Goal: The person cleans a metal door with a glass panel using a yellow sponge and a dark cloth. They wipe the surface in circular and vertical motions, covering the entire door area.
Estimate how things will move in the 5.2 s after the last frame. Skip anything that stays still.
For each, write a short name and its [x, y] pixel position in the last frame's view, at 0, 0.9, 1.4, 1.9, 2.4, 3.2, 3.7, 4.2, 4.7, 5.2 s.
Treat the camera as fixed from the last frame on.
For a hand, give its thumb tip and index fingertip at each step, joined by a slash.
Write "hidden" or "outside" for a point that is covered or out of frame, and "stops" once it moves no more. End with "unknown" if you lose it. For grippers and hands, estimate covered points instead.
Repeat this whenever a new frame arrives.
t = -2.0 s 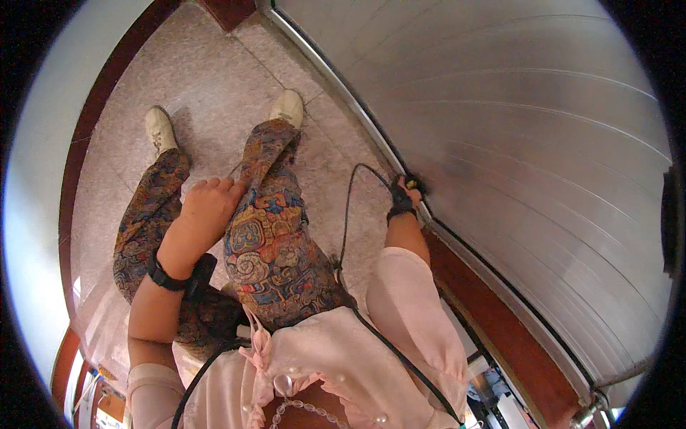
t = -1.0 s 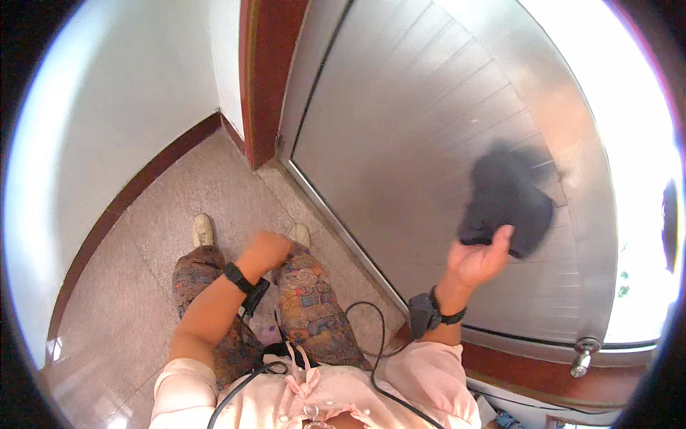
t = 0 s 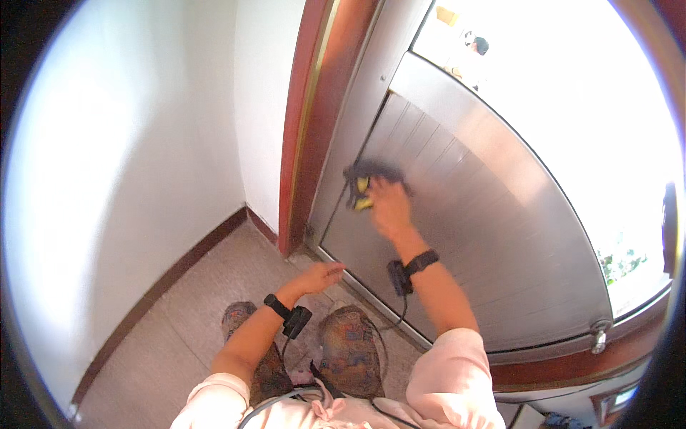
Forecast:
dark gray and yellow cleaning cloth: [371, 182] outside [305, 144] [344, 51] outside outside [307, 150] [355, 61] [385, 62] [389, 53]
left hand: [337, 280]/[340, 267] outside [302, 156]/[298, 153] [332, 58]/[329, 56] [307, 7]/outside outside [295, 167]/[296, 158] [343, 68]/[342, 54] [387, 76]/[392, 58] [387, 70]/[392, 47]
right hand: [375, 198]/[372, 187] [346, 254]/[343, 246] [364, 260]/[363, 255] [367, 266]/[366, 263] [368, 266]/[367, 263] [347, 260]/[344, 256] [342, 268]/[340, 264] [359, 281]/[357, 279] [379, 307]/[378, 303] [413, 350]/[412, 344]

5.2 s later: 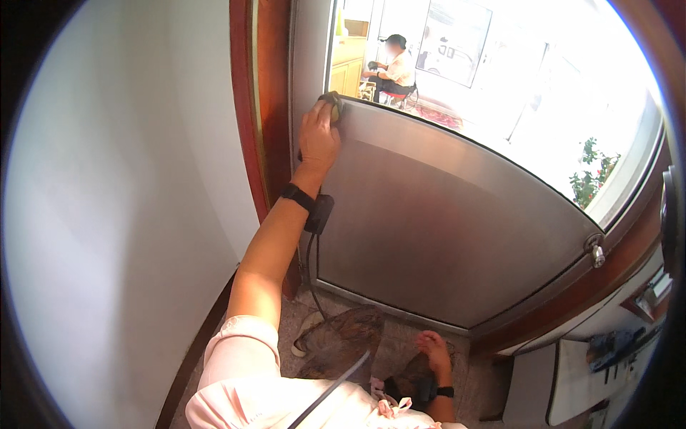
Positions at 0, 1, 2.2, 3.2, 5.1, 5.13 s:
dark gray and yellow cleaning cloth: [329, 109] [339, 112] [328, 112] [394, 145] [369, 169] [369, 167]
left hand: [331, 125]/[330, 103] [344, 114]/[332, 103] [329, 120]/[326, 107] [390, 158]/[400, 135] [365, 173]/[362, 148] [362, 169]/[359, 144]
right hand: [425, 338]/[422, 334] [428, 334]/[425, 329] [416, 329]/[413, 325] [413, 329]/[411, 324] [417, 332]/[415, 326] [418, 332]/[416, 327]

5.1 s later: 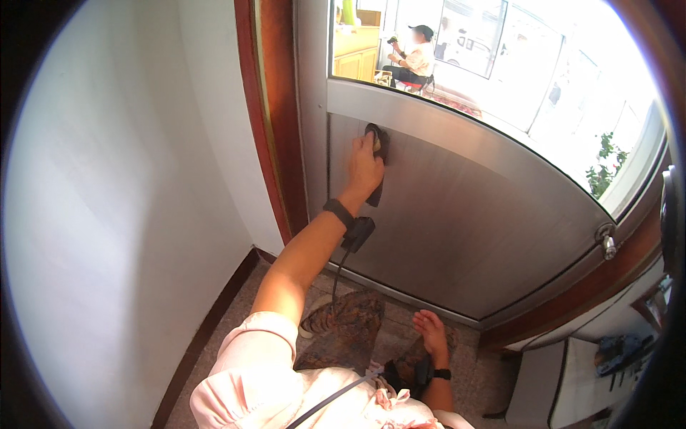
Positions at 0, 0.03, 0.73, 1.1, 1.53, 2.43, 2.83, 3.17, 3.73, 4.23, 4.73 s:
dark gray and yellow cleaning cloth: [376, 153] [377, 152] [343, 131] [349, 131] [361, 136] [481, 153] [437, 114] [522, 152] [568, 199] [425, 145] [523, 182]
left hand: [372, 157]/[370, 133] [370, 154]/[366, 129] [349, 139]/[340, 117] [353, 137]/[341, 116] [359, 143]/[349, 119] [475, 181]/[493, 165] [455, 138]/[452, 115] [524, 183]/[533, 161] [557, 218]/[574, 212] [437, 171]/[443, 150] [526, 211]/[533, 191]
right hand: [424, 318]/[422, 313] [425, 319]/[422, 313] [425, 317]/[423, 312] [427, 319]/[425, 314] [430, 321]/[427, 317] [447, 337]/[444, 331] [457, 346]/[455, 340] [456, 351]/[453, 344] [479, 369]/[478, 359] [485, 369]/[482, 363] [503, 338]/[499, 332]

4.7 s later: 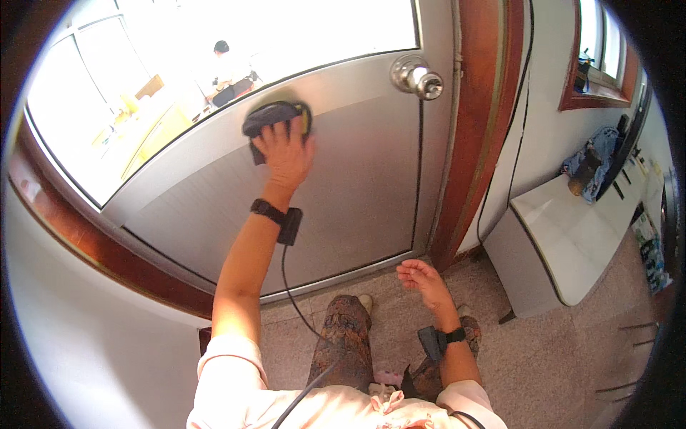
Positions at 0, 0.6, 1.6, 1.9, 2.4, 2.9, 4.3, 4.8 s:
dark gray and yellow cleaning cloth: [277, 122] [379, 116] [390, 174] [396, 158] [406, 193] [377, 124] [309, 121] [280, 197]
left hand: [311, 140]/[295, 118] [385, 148]/[397, 127] [389, 195]/[399, 181] [389, 183]/[406, 171] [404, 204]/[414, 198] [390, 156]/[400, 135] [312, 160]/[327, 145] [278, 217]/[289, 207]
right hand: [412, 269]/[405, 265] [413, 265]/[410, 261] [421, 274]/[418, 267] [415, 275]/[410, 269] [413, 277]/[409, 274] [406, 285]/[404, 278] [401, 287]/[399, 280] [394, 290]/[391, 285]

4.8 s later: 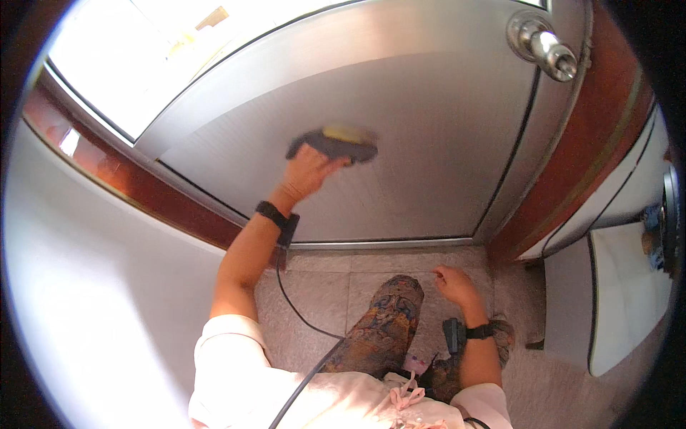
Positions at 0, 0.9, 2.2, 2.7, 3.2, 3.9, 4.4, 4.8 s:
dark gray and yellow cleaning cloth: [334, 145] [263, 123] [260, 135] [263, 143] [271, 157] [218, 140] [219, 141] [237, 140]
left hand: [328, 167]/[343, 158] [276, 150]/[276, 127] [267, 156]/[264, 130] [265, 159]/[262, 136] [268, 170]/[267, 149] [237, 151]/[228, 132] [237, 150]/[220, 132] [260, 140]/[239, 123]

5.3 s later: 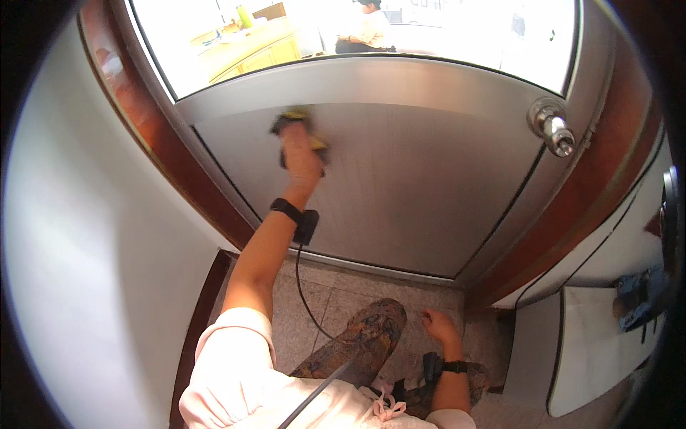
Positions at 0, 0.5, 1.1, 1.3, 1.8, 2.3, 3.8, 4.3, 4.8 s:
dark gray and yellow cleaning cloth: [299, 133] [447, 177] [456, 198] [490, 139] [503, 149] [472, 242] [452, 278] [434, 283] [438, 282]
left hand: [313, 149]/[303, 127] [442, 194]/[458, 180] [447, 210]/[460, 204] [490, 170]/[504, 156] [495, 183]/[510, 167] [470, 243]/[482, 227] [441, 294]/[449, 269] [431, 261]/[426, 258] [422, 250]/[417, 251]
right hand: [424, 320]/[424, 313] [424, 318]/[423, 313] [435, 319]/[435, 311] [435, 318]/[434, 313] [435, 318]/[435, 311] [457, 288]/[459, 277] [458, 284]/[457, 267] [460, 285]/[464, 280] [476, 286]/[463, 286]

